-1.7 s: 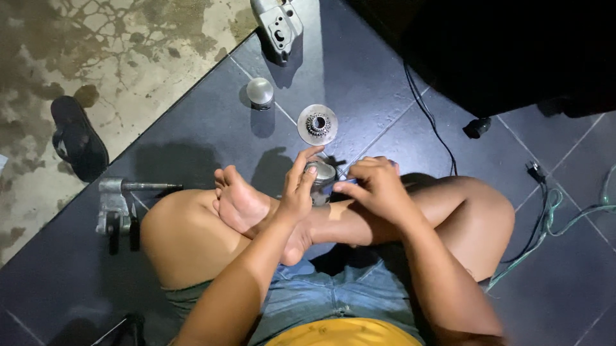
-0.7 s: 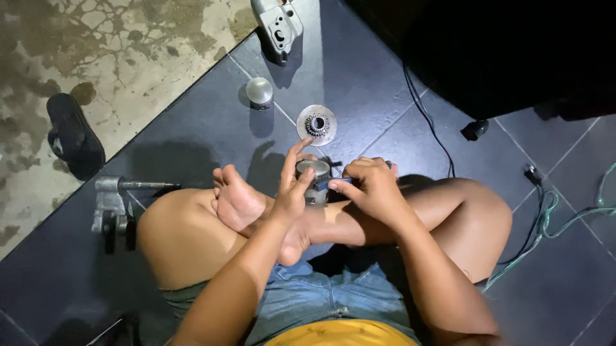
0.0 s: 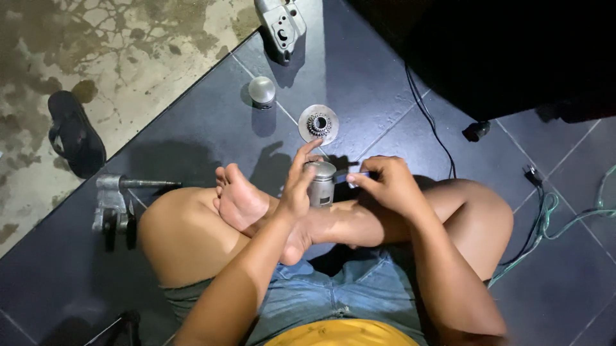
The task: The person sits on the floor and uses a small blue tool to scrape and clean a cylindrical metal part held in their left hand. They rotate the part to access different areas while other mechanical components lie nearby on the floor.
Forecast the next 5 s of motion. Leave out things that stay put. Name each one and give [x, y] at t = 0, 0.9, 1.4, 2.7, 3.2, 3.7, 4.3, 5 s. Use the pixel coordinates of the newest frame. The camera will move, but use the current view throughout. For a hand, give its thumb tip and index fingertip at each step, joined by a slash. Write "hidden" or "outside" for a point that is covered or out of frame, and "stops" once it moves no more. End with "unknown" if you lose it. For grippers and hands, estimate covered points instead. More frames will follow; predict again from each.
left hand: [314, 168]/[317, 140] [312, 168]/[326, 144] [318, 170]/[320, 137] [313, 161]/[322, 136] [314, 162]/[322, 139] [317, 164]/[320, 138] [325, 170]/[324, 156] [317, 167]/[327, 162]

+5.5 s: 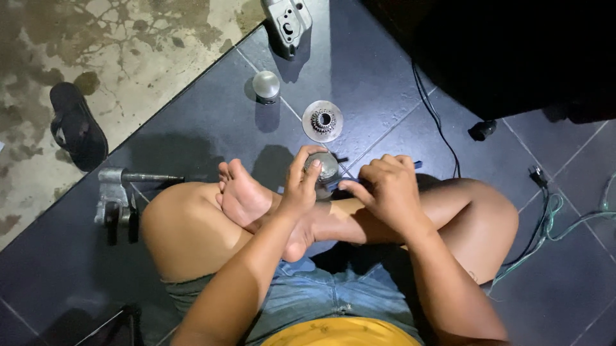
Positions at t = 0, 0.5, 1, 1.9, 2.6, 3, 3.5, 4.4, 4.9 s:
small blue brush tool: [369, 178] [364, 179] [362, 179] [371, 174] [361, 177] [355, 181] [361, 179] [360, 179] [368, 173]
left hand: [318, 161]/[323, 152] [320, 162]/[325, 149] [319, 159]/[326, 147] [314, 156]/[329, 156] [307, 155]/[327, 154] [313, 165]/[323, 157] [308, 156]/[326, 147] [320, 165]/[328, 145] [315, 158]/[321, 152]
right hand: [341, 188]/[363, 183] [335, 191]/[354, 183] [337, 188]/[358, 182] [351, 181]/[369, 176] [336, 187]/[354, 179] [327, 192]/[348, 184] [335, 189]/[356, 182] [343, 184]/[361, 179] [349, 176]/[365, 174]

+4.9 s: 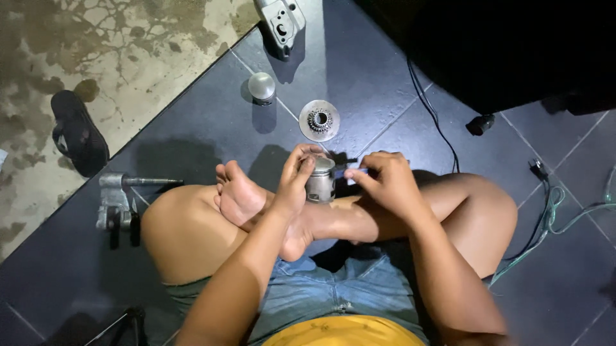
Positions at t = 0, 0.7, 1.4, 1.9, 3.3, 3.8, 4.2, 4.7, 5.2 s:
dirty metal piston: [321, 180] [319, 181] [320, 182] [318, 179] [328, 196] [324, 203] stops
small blue brush tool: [366, 171] [354, 176] [368, 169] [363, 170] [361, 187] [371, 183] [374, 182] [373, 183] [363, 187]
left hand: [313, 158]/[319, 152] [310, 163]/[322, 150] [315, 164]/[324, 151] [310, 161]/[322, 147] [338, 178]/[341, 160] [331, 178]/[335, 176] [342, 182]/[334, 185] stops
right hand: [347, 175]/[363, 172] [333, 183]/[354, 178] [350, 173]/[366, 174] [344, 173]/[362, 173] [343, 208]/[359, 195] [348, 198]/[368, 192] [349, 196]/[364, 188] [344, 201]/[364, 192] [337, 206]/[358, 193]

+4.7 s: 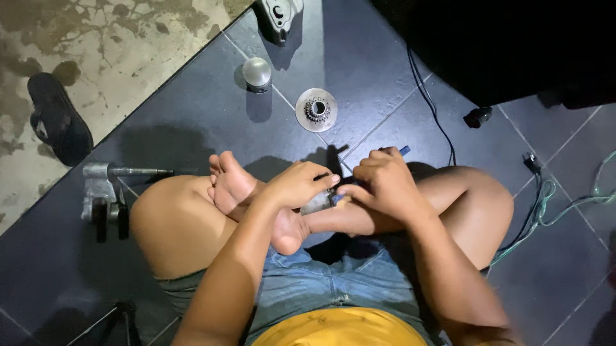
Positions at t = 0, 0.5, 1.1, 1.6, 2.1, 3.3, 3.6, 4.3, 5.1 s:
dirty metal piston: [319, 200] [316, 198] [320, 196] [313, 197] [319, 192] [316, 192] [317, 191] [313, 188] [344, 271]
small blue brush tool: [370, 176] [359, 180] [365, 174] [350, 179] [363, 165] [361, 171] [362, 166] [357, 161] [410, 289]
left hand: [338, 176]/[330, 181] [336, 173]/[330, 178] [336, 171]/[330, 176] [333, 167]/[330, 174] [330, 164]/[326, 174] [328, 165]/[323, 174] [327, 165]/[323, 175] [322, 166]/[324, 168] [347, 252]/[354, 239]
right hand: [340, 194]/[360, 184] [333, 199]/[354, 186] [341, 188]/[365, 179] [321, 200]/[330, 181] [340, 174]/[364, 168] [343, 178]/[360, 172] [346, 171]/[361, 165] [342, 167]/[358, 161] [373, 308]/[391, 289]

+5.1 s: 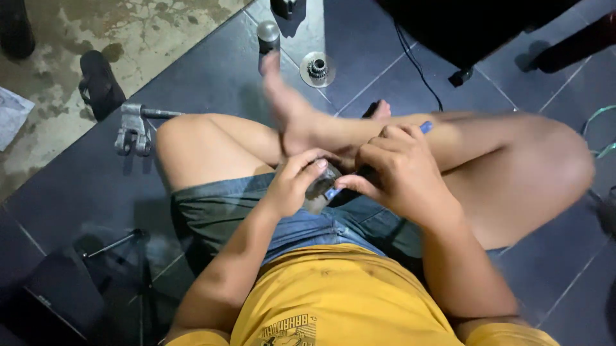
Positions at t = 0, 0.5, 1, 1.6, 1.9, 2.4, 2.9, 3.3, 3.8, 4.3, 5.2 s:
dirty metal piston: [321, 188] [339, 241] [319, 238] [300, 200] [300, 181] [298, 178] [297, 177] [294, 170] [301, 174] stops
small blue brush tool: [375, 163] [395, 201] [404, 203] [369, 200] [359, 156] [324, 146] [323, 145] [324, 143] [323, 143] [322, 146] [318, 150]
left hand: [322, 162]/[332, 158] [337, 210]/[352, 198] [306, 219]/[330, 187] [298, 186]/[311, 160] [293, 162]/[308, 148] [302, 153]/[307, 140] [303, 151]/[310, 146] [292, 141]/[307, 139] [304, 147]/[314, 149] [309, 152]/[316, 156] [313, 156]/[320, 153]
right hand: [339, 187]/[357, 167] [362, 227]/[389, 203] [384, 230]/[401, 201] [356, 219]/[372, 200] [348, 167]/[359, 162] [310, 158]/[324, 152] [309, 153]/[325, 154] [308, 151]/[324, 148] [305, 156]/[322, 148] [304, 159]/[321, 149] [302, 162]/[317, 154]

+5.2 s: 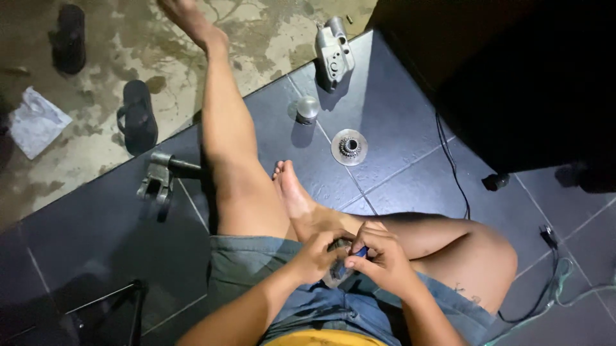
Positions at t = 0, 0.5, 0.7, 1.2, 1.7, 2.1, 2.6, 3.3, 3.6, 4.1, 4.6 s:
dirty metal piston: [336, 265] [336, 261] [338, 256] [333, 241] [329, 234] [328, 237] [323, 237] [318, 234] [349, 214] [329, 257] [344, 329]
small blue brush tool: [360, 253] [364, 252] [367, 236] [366, 226] [357, 221] [376, 205] [358, 222] [364, 204] [394, 194] [399, 247] [401, 317]
left hand: [350, 248]/[355, 242] [349, 240]/[357, 240] [348, 233]/[353, 233] [342, 218]/[345, 221] [335, 212]/[335, 217] [336, 212]/[330, 222] [331, 211]/[330, 221] [319, 212]/[324, 217] [348, 184]/[362, 198] [331, 232]/[346, 234] [351, 297]/[370, 286]
right hand: [344, 263]/[357, 255] [347, 262]/[361, 253] [351, 245]/[367, 236] [347, 236]/[367, 228] [334, 243]/[351, 229] [353, 213]/[372, 208] [342, 234]/[356, 225] [351, 219]/[366, 210] [364, 212]/[387, 203] [371, 258]/[398, 248] outside/[397, 329]

